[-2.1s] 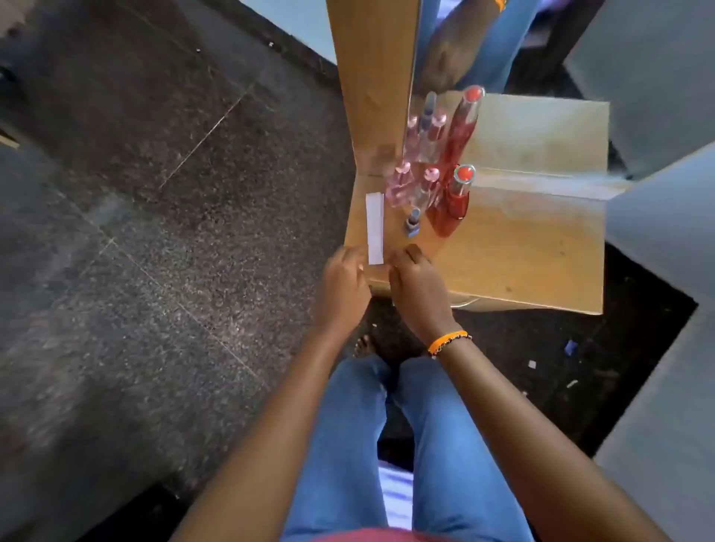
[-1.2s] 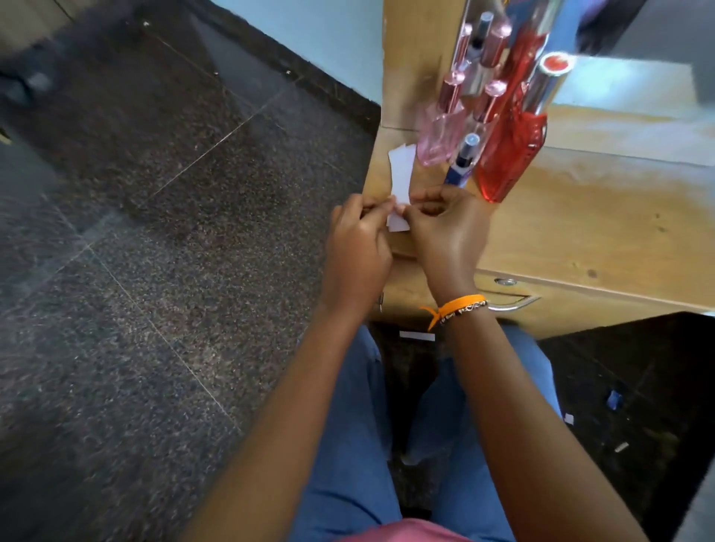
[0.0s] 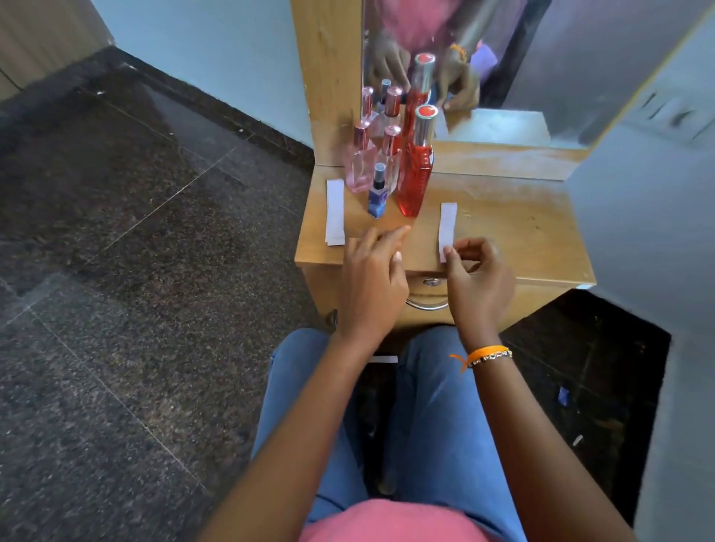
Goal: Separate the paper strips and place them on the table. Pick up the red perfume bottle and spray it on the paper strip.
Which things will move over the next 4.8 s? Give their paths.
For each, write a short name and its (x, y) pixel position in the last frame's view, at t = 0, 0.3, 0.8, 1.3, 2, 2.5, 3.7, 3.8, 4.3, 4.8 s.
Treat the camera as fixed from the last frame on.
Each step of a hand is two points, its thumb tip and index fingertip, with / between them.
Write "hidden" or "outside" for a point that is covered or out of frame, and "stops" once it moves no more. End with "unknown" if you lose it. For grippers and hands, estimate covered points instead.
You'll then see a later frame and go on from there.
red perfume bottle: (414, 177) (414, 177) (428, 178) (440, 229) (438, 299) (439, 284) (505, 280) (501, 281) (494, 291) (471, 263)
silver cap with red top: (425, 124) (425, 124) (446, 126) (475, 175) (488, 249) (528, 224) stops
white paper strip: (447, 230) (446, 227) (446, 227) (446, 227) (446, 227) (446, 227) (454, 209) (457, 212) (438, 247) (435, 252)
left hand: (391, 254)/(404, 223) (398, 247)/(409, 217) (385, 243)/(410, 227) (457, 227)/(441, 209) (461, 283)/(462, 281) (440, 279)/(447, 262) (445, 217)/(439, 197) (447, 222)/(440, 205) (436, 231)/(438, 227) (437, 237)/(437, 219)
right hand: (450, 244)/(454, 247) (445, 239)/(450, 236) (423, 186)/(428, 183) (485, 207)/(481, 172) (497, 173)/(492, 183) (517, 234)/(518, 194) (493, 268)/(542, 207) (491, 268)/(538, 207) (499, 274)/(507, 216) (452, 262)/(465, 199)

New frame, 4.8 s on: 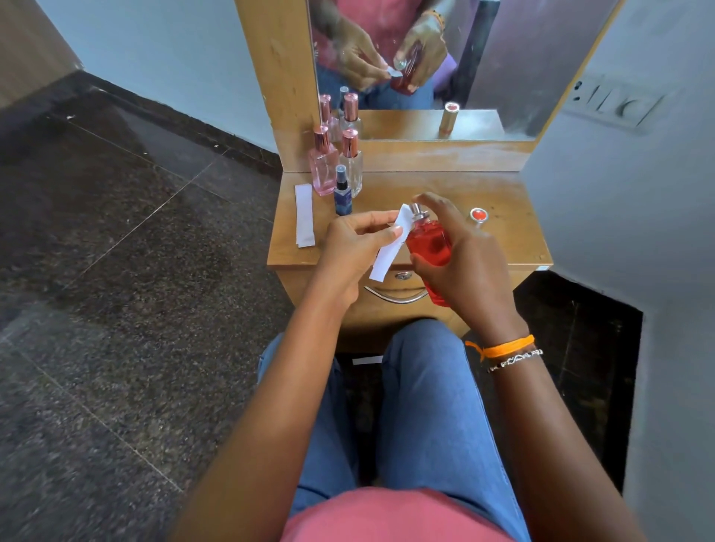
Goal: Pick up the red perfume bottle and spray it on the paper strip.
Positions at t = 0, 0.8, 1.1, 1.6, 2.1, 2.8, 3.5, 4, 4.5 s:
red perfume bottle: (432, 253) (451, 263) (456, 264) (456, 265) (433, 249) (424, 251) (418, 249) (423, 253) (421, 201)
silver cap with red top: (478, 218) hidden hidden hidden hidden (452, 185) (446, 189) (449, 203) (438, 149)
white paper strip: (391, 242) (403, 226) (404, 215) (402, 230) stops
left hand: (399, 230)/(398, 214) (402, 213)/(397, 197) (402, 216)/(392, 194) (401, 232)/(400, 205) (434, 253)/(434, 236) (422, 252)/(427, 228) (438, 250)/(421, 235) (427, 259)/(420, 235) (406, 228)/(381, 197)
right hand: (414, 252)/(419, 192) (427, 253)/(445, 196) (434, 254)/(453, 194) (433, 255)/(456, 195) (482, 203)/(459, 181) (445, 191)/(432, 161) (426, 194)/(436, 176) (439, 197)/(439, 175) (427, 210)/(432, 173)

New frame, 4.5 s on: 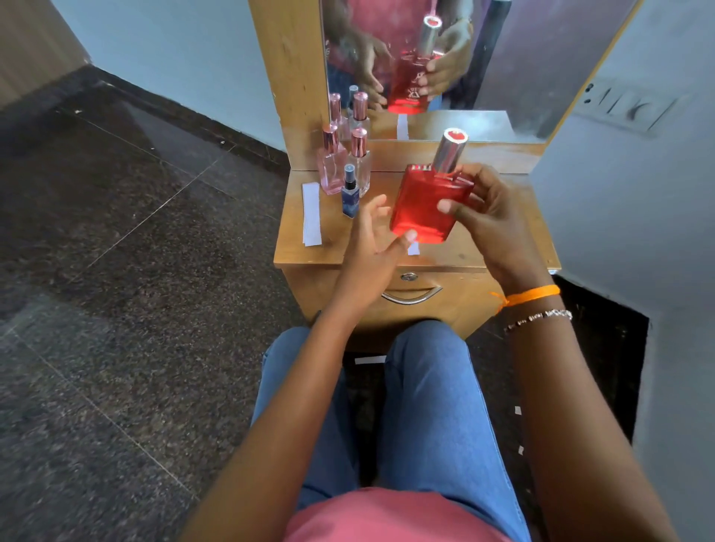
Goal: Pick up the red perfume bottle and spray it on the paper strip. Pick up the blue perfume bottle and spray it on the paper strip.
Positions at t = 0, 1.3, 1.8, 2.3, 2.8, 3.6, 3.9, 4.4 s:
red perfume bottle: (430, 202) (416, 170) stops
silver cap with red top: (449, 150) (423, 126) stops
white paper strip: hidden (310, 211) (310, 213) (308, 211) (303, 211) (451, 229) stops
left hand: (415, 229)/(389, 198) (308, 240)/(302, 221) (285, 246)/(301, 222) (285, 248)/(302, 219) (308, 214)/(322, 231) (408, 241)/(413, 239) (375, 234)/(389, 228) (335, 216)/(340, 188)
right hand: (436, 211)/(441, 174) (322, 238)/(317, 208) (318, 226)/(316, 231) (315, 220)/(312, 221) (327, 230)/(324, 239) (447, 229)/(456, 223) (420, 212)/(424, 206) (356, 202)/(359, 181)

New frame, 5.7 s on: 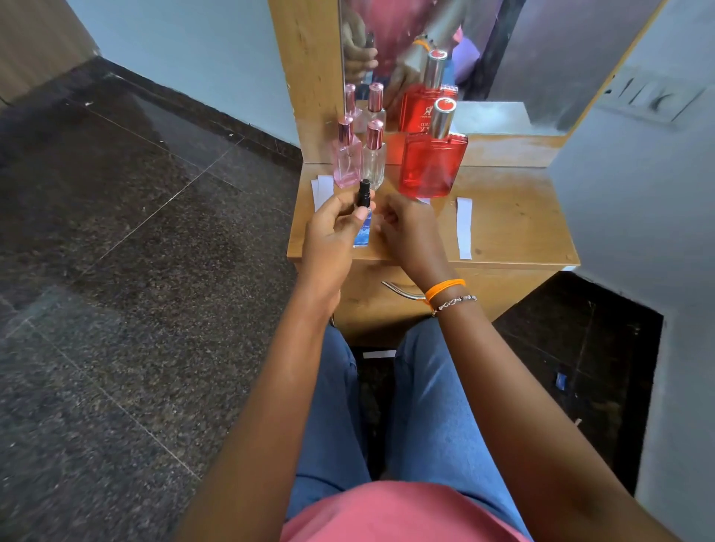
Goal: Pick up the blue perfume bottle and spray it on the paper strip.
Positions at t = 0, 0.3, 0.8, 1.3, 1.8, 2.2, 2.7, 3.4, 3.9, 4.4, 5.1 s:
small blue perfume bottle: (362, 220) (396, 216) (503, 213) (518, 228) (520, 225) (501, 229) (503, 230) (510, 216) (499, 183) (506, 189) (476, 237)
small clear plastic cap: hidden hidden (380, 220) (380, 220) (380, 220) (380, 220) (380, 220) (380, 220) hidden hidden (463, 213)
white paper strip: (464, 228) (464, 228) (464, 228) (496, 210) (483, 239) (476, 244) (477, 249) (473, 242) (476, 212) stops
left hand: (362, 209)/(373, 193) (394, 206)/(402, 187) (461, 211)/(462, 188) (472, 221)/(467, 191) (481, 226)/(478, 216) (478, 233)/(477, 214) (480, 237)/(479, 217) (477, 227)/(466, 210) (399, 222)/(393, 183) (398, 215)/(407, 210) (463, 206)/(466, 203)
right hand: (386, 226)/(379, 218) (417, 240)/(402, 203) (488, 233)/(499, 212) (512, 216)/(500, 205) (504, 234)/(502, 186) (490, 236)/(483, 200) (491, 236)/(485, 207) (483, 217)/(500, 202) (478, 189)/(494, 173) (479, 187)/(499, 175) (449, 240)/(457, 198)

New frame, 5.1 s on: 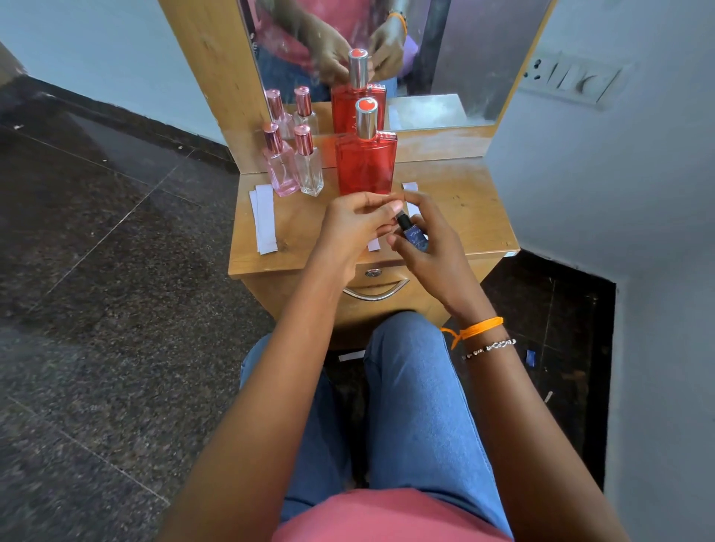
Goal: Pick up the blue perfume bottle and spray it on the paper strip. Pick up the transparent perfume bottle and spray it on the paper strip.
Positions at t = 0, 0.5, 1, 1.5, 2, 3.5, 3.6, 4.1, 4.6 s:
small blue perfume bottle: (413, 234) (450, 207) (419, 167) stops
small clear plastic cap: (398, 211) (453, 174) (428, 142) (421, 142) stops
white paper strip: hidden hidden hidden hidden (266, 217) (294, 211) (309, 223) (319, 235) (319, 235)
stack of white paper strips: (264, 219) (264, 219) (264, 219) (264, 219) (264, 219) (254, 219) (252, 218) (246, 207) (246, 207)
left hand: (398, 204)/(401, 201) (395, 226)/(409, 219) (415, 241)/(421, 227) (408, 241)/(410, 213) (253, 243)/(255, 218) (263, 236)/(261, 215) (272, 234)/(268, 211) (277, 230)/(287, 205) (287, 216)/(292, 175)
right hand: (389, 239)/(391, 197) (445, 198)/(452, 159) (423, 177)/(417, 139) (433, 178)/(436, 130) (307, 227)/(300, 209) (303, 227)/(307, 216) (315, 232)/(322, 220) (306, 155)/(308, 102) (319, 162)/(307, 143)

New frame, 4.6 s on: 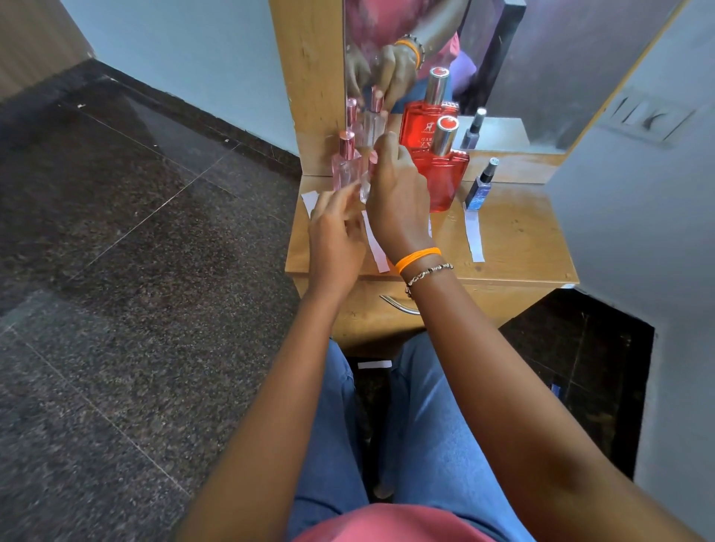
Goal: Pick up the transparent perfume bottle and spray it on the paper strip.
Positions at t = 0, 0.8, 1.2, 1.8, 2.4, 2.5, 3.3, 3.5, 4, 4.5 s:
transparent perfume bottle: (368, 184) (369, 191) (362, 215) (422, 225) (448, 230) (452, 233) (487, 240) (484, 241) (481, 248) (485, 250)
metallic pink cap: (375, 156) (403, 154) (399, 218) stops
white paper strip: (377, 242) (377, 242) (377, 242) (377, 242) (369, 221) (365, 241) (425, 242) (445, 248) (454, 253) (459, 256)
left hand: (350, 222)/(361, 184) (362, 199)/(366, 172) (353, 214)/(355, 187) (378, 203)/(379, 187) (372, 225)/(356, 203) (378, 226)/(366, 218) (424, 234)/(435, 220) (445, 243)/(446, 217) (459, 247)/(457, 229) (466, 249)/(465, 229)
right hand: (390, 175)/(382, 155) (393, 167)/(400, 153) (406, 227)/(407, 200) (422, 241)/(427, 212) (451, 225)/(439, 208) (468, 211)/(433, 205) (471, 238)/(491, 193) (478, 251)/(475, 202) (480, 259)/(472, 211) (484, 263)/(476, 220)

